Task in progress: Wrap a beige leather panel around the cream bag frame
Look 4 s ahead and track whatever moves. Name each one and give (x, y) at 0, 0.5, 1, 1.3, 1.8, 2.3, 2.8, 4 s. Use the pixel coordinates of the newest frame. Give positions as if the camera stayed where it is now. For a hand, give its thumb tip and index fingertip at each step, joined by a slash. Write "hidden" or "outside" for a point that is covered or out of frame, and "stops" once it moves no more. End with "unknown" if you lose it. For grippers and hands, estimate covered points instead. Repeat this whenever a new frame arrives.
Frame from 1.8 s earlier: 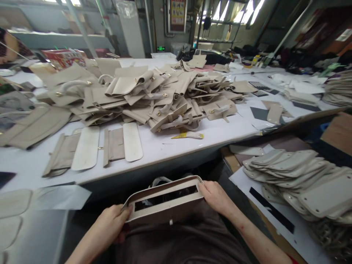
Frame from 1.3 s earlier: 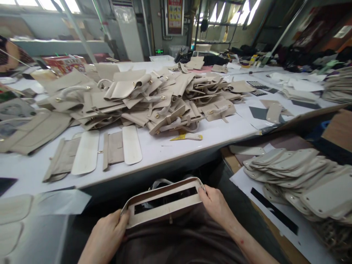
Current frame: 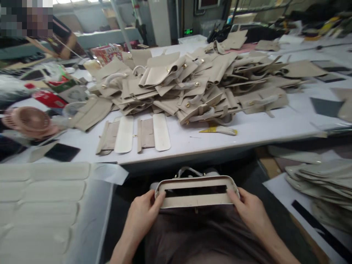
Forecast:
beige leather handbag body: (196, 194) (196, 197) (203, 198) (207, 202) (208, 202) (208, 197) (205, 198) (203, 195)
left hand: (163, 193)/(157, 206) (161, 196)/(159, 210) (169, 203)/(168, 216) (174, 206)/(173, 219) (182, 212)/(176, 223) (170, 207)/(170, 222) (171, 206)/(172, 215) (170, 197)/(169, 203)
right hand: (227, 189)/(229, 198) (234, 188)/(236, 201) (238, 180)/(240, 191) (240, 183)/(243, 195) (240, 185)/(243, 196) (235, 184)/(237, 193) (238, 183)/(239, 195) (237, 188)/(235, 197)

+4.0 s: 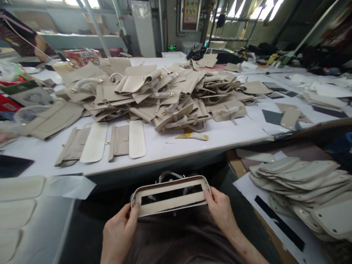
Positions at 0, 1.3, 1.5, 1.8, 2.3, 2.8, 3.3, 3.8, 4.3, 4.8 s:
beige leather handbag body: (171, 198) hidden hidden hidden (168, 196) (168, 196) (168, 211) (167, 211) (166, 211) (173, 209)
cream base panel with beige divider pocket: (129, 141) (129, 141) (129, 141) (128, 140) (124, 146) (158, 163) (168, 181) (166, 200) (168, 196) (177, 194)

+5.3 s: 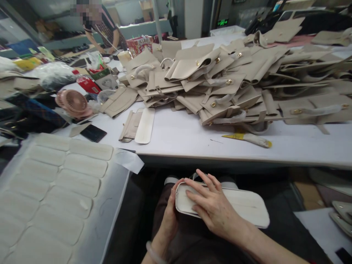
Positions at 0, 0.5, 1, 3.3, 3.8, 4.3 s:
beige leather handbag body: (220, 217) (221, 217) (223, 216) (212, 199) (209, 197) (208, 195)
cream base panel with beige divider pocket: (223, 205) (225, 205) (225, 205) (223, 203) (216, 201) (216, 199)
left hand: (172, 190)/(181, 183) (176, 189)/(183, 181) (181, 190)/(184, 181) (283, 247)/(273, 220) (274, 222)/(266, 219) (266, 218)/(264, 219)

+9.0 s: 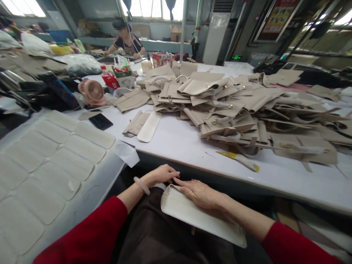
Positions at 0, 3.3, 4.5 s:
beige leather handbag body: (201, 222) (198, 214) (200, 215)
left hand: (182, 175)/(178, 181) (224, 233)/(219, 237) (198, 223)/(195, 228)
right hand: (182, 190)/(175, 181) (248, 246)/(235, 246) (197, 249)/(202, 229)

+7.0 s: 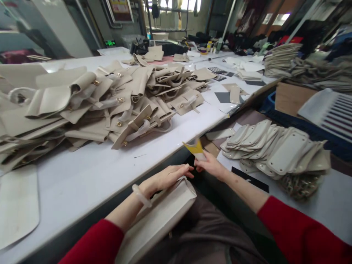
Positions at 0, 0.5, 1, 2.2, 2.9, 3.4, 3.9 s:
beige leather handbag body: (159, 226) (164, 216) (161, 221) (160, 218) (164, 224) (164, 220) (166, 221)
cream base panel with beige divider pocket: (155, 219) (161, 211) (158, 215) (158, 213) (162, 217) stops
yellow scraper with taped handle: (199, 153) hidden hidden (198, 212) (207, 196) (193, 184) (183, 174)
left hand: (189, 166)/(194, 174) (201, 171)/(201, 193) (189, 203)/(200, 194) (192, 199)/(202, 176) (182, 182)/(184, 179) (180, 182)/(184, 191) (181, 183)/(182, 190)

